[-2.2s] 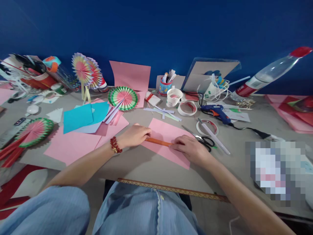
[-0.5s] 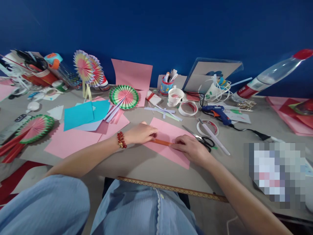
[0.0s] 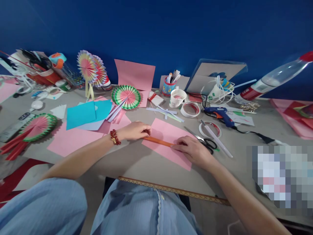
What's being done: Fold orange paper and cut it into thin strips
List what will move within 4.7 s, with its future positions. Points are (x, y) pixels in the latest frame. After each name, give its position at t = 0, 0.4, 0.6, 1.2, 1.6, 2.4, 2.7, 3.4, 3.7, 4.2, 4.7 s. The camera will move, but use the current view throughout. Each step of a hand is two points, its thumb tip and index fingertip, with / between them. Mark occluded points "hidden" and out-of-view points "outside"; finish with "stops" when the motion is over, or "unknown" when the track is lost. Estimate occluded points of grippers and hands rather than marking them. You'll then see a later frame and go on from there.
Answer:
left hand: (147, 133)/(149, 136) (145, 134)/(146, 136) (144, 134)/(145, 136) (144, 132)/(144, 135) (157, 144)/(160, 144) (158, 142)/(158, 140) (156, 141)/(156, 140) (150, 139)/(153, 138) (150, 139)/(151, 140) (148, 139)/(147, 139) (143, 137)/(144, 138)

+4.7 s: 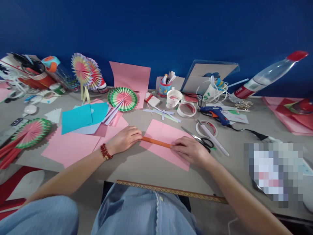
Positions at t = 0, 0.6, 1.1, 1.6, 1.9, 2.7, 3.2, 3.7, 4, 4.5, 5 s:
folded orange paper strip: (159, 143) (159, 143) (159, 143) (159, 143) (159, 143) (162, 144) (162, 144) (163, 144) (163, 144) (164, 144) (169, 141)
left hand: (140, 139)/(142, 140) (139, 140)/(141, 139) (136, 140)/(141, 139) (138, 140)/(142, 135) (141, 140)/(146, 138) (162, 169)/(162, 141) (139, 151)/(137, 134) (157, 170)/(163, 143) (156, 170)/(162, 143) (158, 160)/(162, 144) (161, 143)/(159, 146)
right hand: (177, 149)/(171, 150) (177, 149)/(171, 150) (177, 149)/(171, 150) (177, 149)/(171, 150) (178, 148)/(171, 150) (178, 149)/(171, 150) (178, 148)/(171, 149) (178, 150)/(171, 149) (192, 156)/(180, 152) (183, 150)/(179, 149) (186, 140)/(180, 144)

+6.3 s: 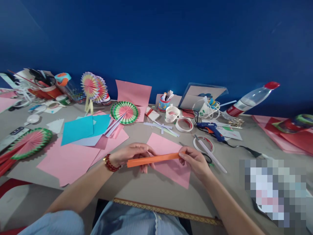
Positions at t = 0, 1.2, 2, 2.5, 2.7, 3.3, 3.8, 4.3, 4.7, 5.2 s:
folded orange paper strip: (156, 159) (156, 148) (162, 162) (156, 161) stops
left hand: (149, 147)/(157, 156) (150, 145)/(153, 141) (146, 160)/(147, 161) (145, 158)/(146, 159) (144, 158)/(146, 158) (142, 157)/(142, 160) (146, 157)/(144, 159) (142, 158)/(143, 160) (142, 160)/(142, 162) (147, 176)/(149, 160)
right hand: (180, 153)/(180, 158) (175, 158)/(177, 165) (174, 163)/(175, 158) (157, 160)/(157, 162) (156, 159)/(156, 160) (157, 161)/(155, 162) (155, 159)/(155, 162) (156, 160)/(155, 163) (155, 162)/(152, 161) (155, 163)/(153, 162)

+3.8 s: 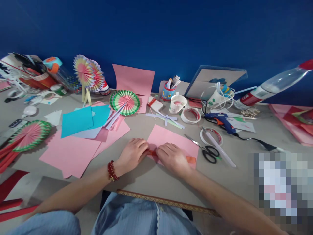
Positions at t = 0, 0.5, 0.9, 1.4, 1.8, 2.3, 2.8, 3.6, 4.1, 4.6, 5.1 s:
folded orange paper strip: (157, 154) (157, 154) (157, 154) (157, 154) (157, 154) (160, 154) (162, 154) (164, 155) (164, 155) (173, 155) (174, 157)
left hand: (149, 150)/(147, 152) (145, 151)/(146, 153) (144, 153)/(145, 155) (150, 169)/(152, 153) (142, 162)/(144, 149) (153, 173)/(153, 155) (155, 176)/(156, 153) (157, 177)/(155, 153) (154, 176)/(154, 153) (165, 188)/(168, 156) (166, 189)/(172, 159)
right hand: (159, 152)/(159, 155) (160, 153)/(158, 156) (159, 154)/(156, 154) (158, 156)/(156, 155) (158, 155)/(155, 154) (165, 157)/(159, 153) (171, 160)/(163, 155) (168, 161)/(165, 155) (169, 162)/(165, 155) (193, 162)/(188, 149) (197, 163)/(189, 155)

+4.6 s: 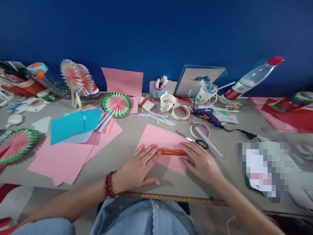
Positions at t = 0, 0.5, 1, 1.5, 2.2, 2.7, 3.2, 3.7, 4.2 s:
folded orange paper strip: (165, 151) (167, 153) (167, 153) (160, 139) (146, 134) (156, 144) (158, 148) (145, 141) (146, 144)
small pink paper sheet: (162, 146) (162, 146) (162, 146) (162, 146) (162, 146) (162, 146) (163, 147) (141, 129) (140, 130)
long white craft knife: (207, 140) (207, 140) (207, 140) (207, 140) (207, 140) (210, 140) (206, 133) (181, 137) (177, 140)
left hand: (159, 184)/(161, 153) (161, 185)/(165, 156) (152, 184)/(159, 158) (154, 164)/(158, 159) (156, 143)/(155, 147) (154, 151)/(146, 155) (151, 149)/(155, 148) (139, 142)/(139, 143) (140, 143)/(137, 144)
right hand: (184, 156)/(179, 144) (188, 157)/(180, 150) (190, 157)/(181, 153) (181, 153)/(179, 157) (207, 150)/(204, 146) (214, 144)/(211, 138) (207, 140)/(201, 131) (184, 140)/(177, 134) (174, 140)/(170, 135)

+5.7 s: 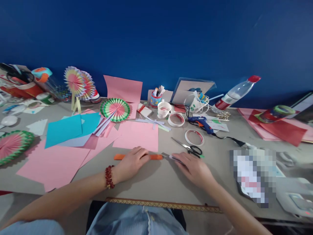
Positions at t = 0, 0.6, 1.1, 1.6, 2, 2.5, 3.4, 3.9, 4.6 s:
left hand: (146, 158)/(150, 159) (154, 179)/(161, 156) unknown

